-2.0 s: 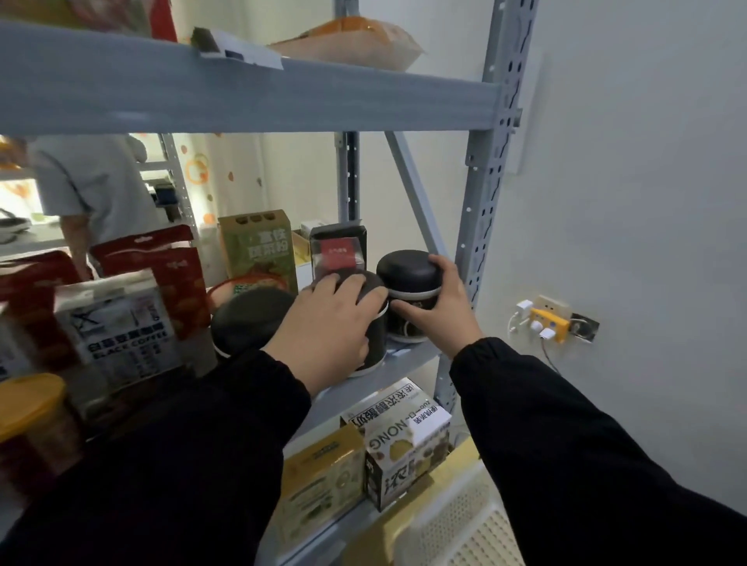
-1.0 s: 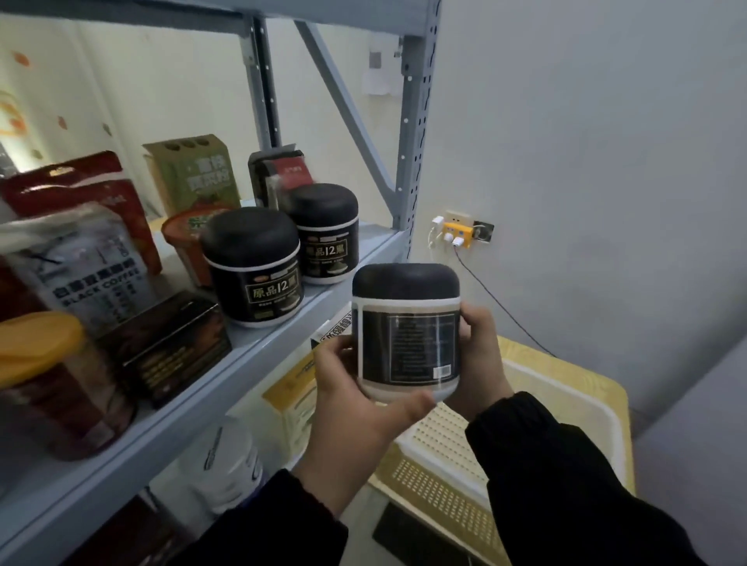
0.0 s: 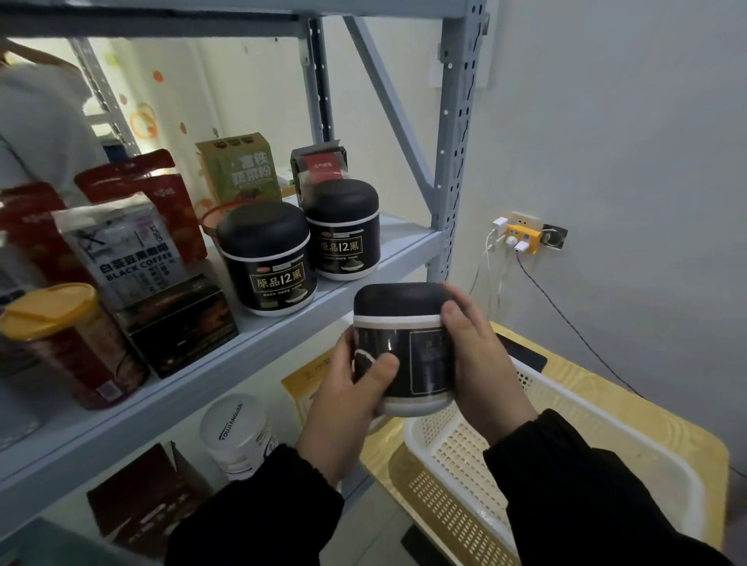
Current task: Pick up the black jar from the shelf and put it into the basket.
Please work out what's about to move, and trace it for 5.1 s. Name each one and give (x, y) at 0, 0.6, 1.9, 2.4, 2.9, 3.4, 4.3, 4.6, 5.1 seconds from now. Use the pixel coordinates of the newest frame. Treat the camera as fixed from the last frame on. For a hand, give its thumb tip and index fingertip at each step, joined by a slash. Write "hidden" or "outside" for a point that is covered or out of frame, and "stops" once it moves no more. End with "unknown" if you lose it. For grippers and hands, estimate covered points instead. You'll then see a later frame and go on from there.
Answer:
small black jar with white ring label: (404, 348) (424, 361) (394, 396) (374, 403) (389, 397) (378, 405) (370, 413) (385, 401) (379, 412)
left hand: (397, 345)/(384, 324) (390, 359)/(395, 334) (351, 362)/(351, 339) (320, 375)/(363, 383) (359, 417)/(374, 404) (319, 367)/(376, 436) (321, 370)/(369, 406) (361, 421)/(338, 343) (363, 437)/(340, 357)
right hand: (439, 299)/(437, 281) (463, 304)/(436, 313) (421, 368)/(419, 331) (458, 343)/(424, 339) (428, 367)/(420, 331) (409, 406)/(403, 334) (390, 411)/(389, 343) (409, 377)/(400, 344) (405, 379)/(396, 347)

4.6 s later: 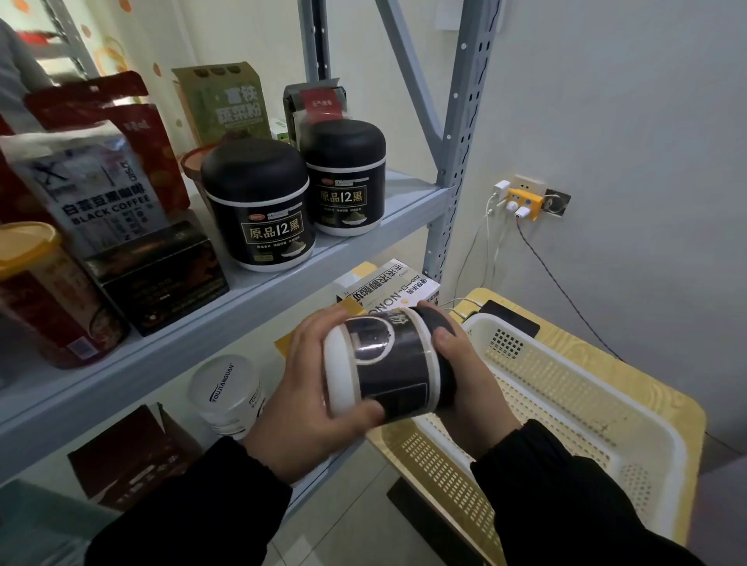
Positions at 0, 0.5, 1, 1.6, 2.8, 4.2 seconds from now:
small black jar with white ring label: (388, 364) (381, 376) (382, 352) (429, 289) (401, 150) (401, 150)
black jar with gold 12 label: (344, 177) (344, 177) (344, 177) (344, 177) (387, 166) (384, 330)
left hand: (369, 384)/(342, 302) (372, 401)/(343, 317) (329, 349)/(337, 345) (384, 297)/(387, 237) (424, 152)/(386, 105) (368, 345)/(355, 309)
right hand: (420, 339)/(407, 306) (414, 341)/(402, 308) (405, 330)/(403, 308) (425, 271)/(470, 214) (418, 182)/(436, 132) (395, 322)/(429, 266)

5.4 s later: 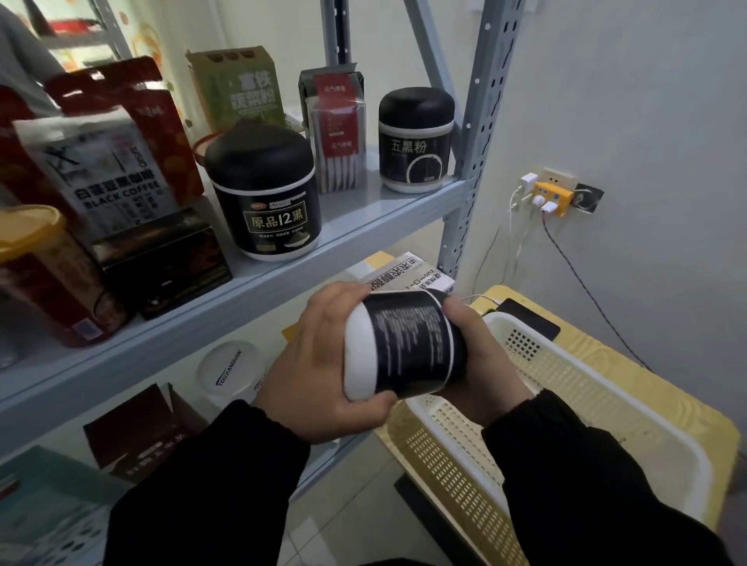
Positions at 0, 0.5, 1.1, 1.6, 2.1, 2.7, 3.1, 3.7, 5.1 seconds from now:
black jar with gold 12 label: (403, 344) (375, 362) (353, 371) (364, 366) (355, 368) (342, 368) (359, 359) (369, 355) (357, 170)
left hand: (387, 388)/(375, 289) (352, 380)/(338, 310) (301, 347)/(345, 349) (314, 347)/(353, 363) (303, 344)/(338, 352) (275, 329)/(348, 367) (337, 401)/(319, 313) (332, 345)/(332, 307) (315, 169)/(267, 129)
right hand: (433, 301)/(405, 298) (412, 331)/(408, 305) (431, 317)/(422, 279) (406, 340)/(399, 284) (390, 346)/(380, 290) (376, 352)/(370, 294) (394, 331)/(375, 298) (410, 326)/(393, 286) (345, 166)/(371, 113)

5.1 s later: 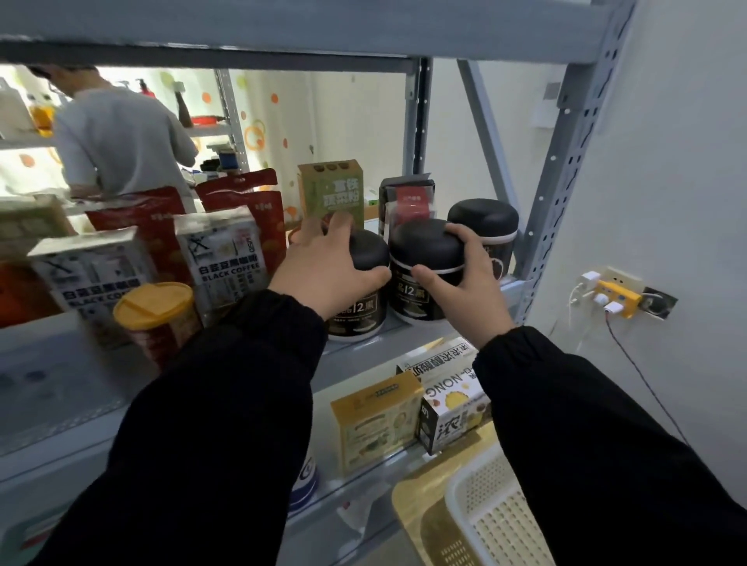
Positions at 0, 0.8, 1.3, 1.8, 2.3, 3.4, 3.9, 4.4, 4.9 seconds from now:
black jar with gold 12 label: (354, 286) (389, 389) (400, 412) (426, 455) (432, 470) (366, 493) (369, 499) (367, 497) (345, 502)
left hand: (390, 270)/(354, 233) (335, 349)/(381, 347) (339, 401)/(363, 389) (391, 480)/(371, 445) (412, 551)/(389, 440) (335, 478)/(342, 446) (332, 512)/(342, 444) outside/(328, 435) (279, 479)/(342, 480)
right hand: (416, 268)/(443, 226) (382, 463)/(418, 365) (427, 437)/(422, 384) (466, 427)/(432, 430) (472, 443)/(422, 438) (394, 492)/(406, 436) (400, 497)/(412, 434) (407, 490)/(413, 431) (419, 468)/(424, 415)

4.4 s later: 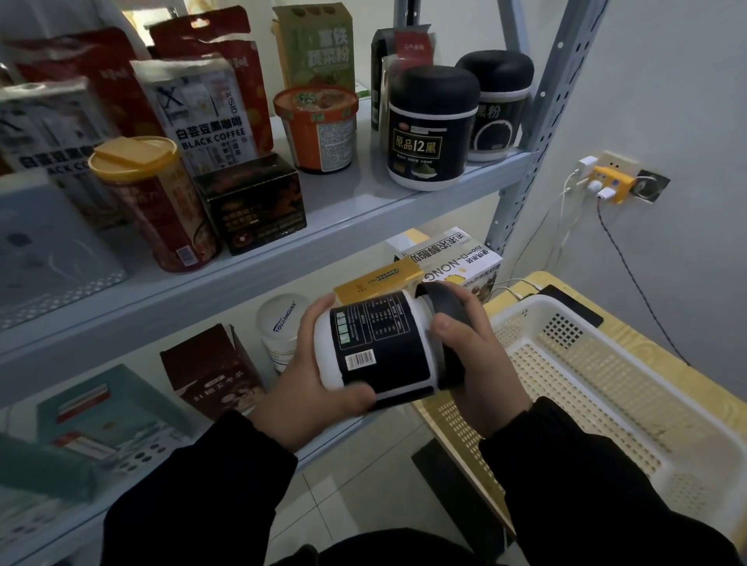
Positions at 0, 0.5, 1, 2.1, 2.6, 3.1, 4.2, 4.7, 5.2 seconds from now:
black jar with gold 12 label: (385, 347) (363, 354) (383, 358) (371, 359) (377, 345) (366, 309) (348, 159) (348, 150) (348, 150)
small black box with orange print: (251, 203) (251, 203) (251, 203) (251, 203) (251, 203) (251, 203) hidden (304, 210) (308, 322)
left hand: (388, 395)/(342, 298) (300, 335)/(358, 340) (316, 322)/(387, 364) (316, 319)/(360, 335) (366, 382)/(326, 292) (376, 358)/(313, 289) (270, 190)/(282, 172) (296, 202)/(314, 169) (260, 345)/(273, 299)
right hand: (427, 331)/(425, 289) (442, 303)/(436, 274) (420, 348)/(416, 278) (397, 359)/(398, 280) (417, 322)/(397, 281) (400, 291)/(396, 269) (331, 172)/(366, 102) (340, 213)/(355, 153) (329, 321)/(336, 304)

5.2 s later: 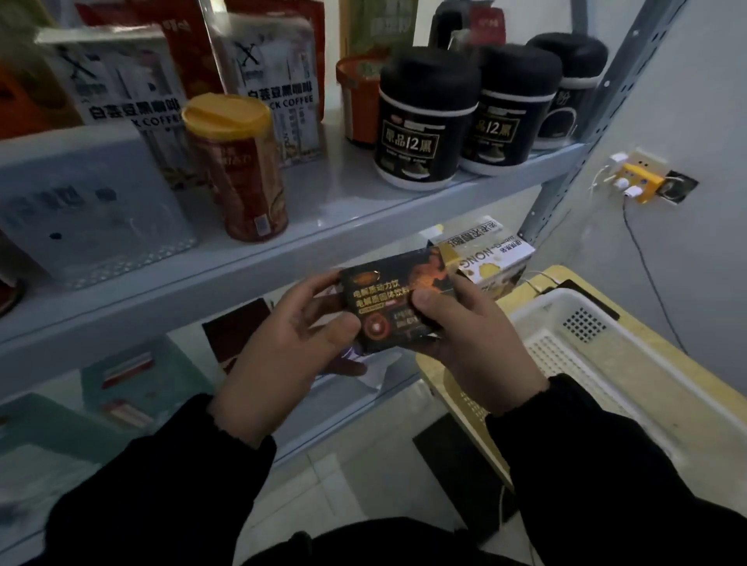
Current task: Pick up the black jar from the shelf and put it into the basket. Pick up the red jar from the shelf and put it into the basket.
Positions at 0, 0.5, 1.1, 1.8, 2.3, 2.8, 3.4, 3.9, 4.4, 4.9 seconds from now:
small black box with orange print: (397, 299) (340, 358) (465, 368) (666, 407) (685, 413) (711, 419) (732, 422) hidden hidden hidden
red jar with yellow lid: (238, 168) (238, 168) (238, 168) (238, 168) (238, 168) (238, 168) (238, 168) (238, 168) (238, 168) (268, 168)
left hand: (353, 319)/(350, 274) (350, 411)/(326, 301) (448, 432)/(466, 361) (603, 378)/(603, 381) (635, 402)/(637, 402) (659, 419)/(677, 407) (626, 387)/(618, 352) (457, 330)/(427, 295) (275, 313)/(259, 262) (275, 281)/(251, 265)
right hand: (411, 300)/(405, 283) (367, 398)/(374, 343) (455, 422)/(481, 351) (665, 423)/(662, 408) (673, 433)/(688, 429) (687, 446)/(701, 439) (646, 400)/(655, 368) (470, 328)/(457, 295) (292, 239)/(291, 198) (253, 180)/(269, 151)

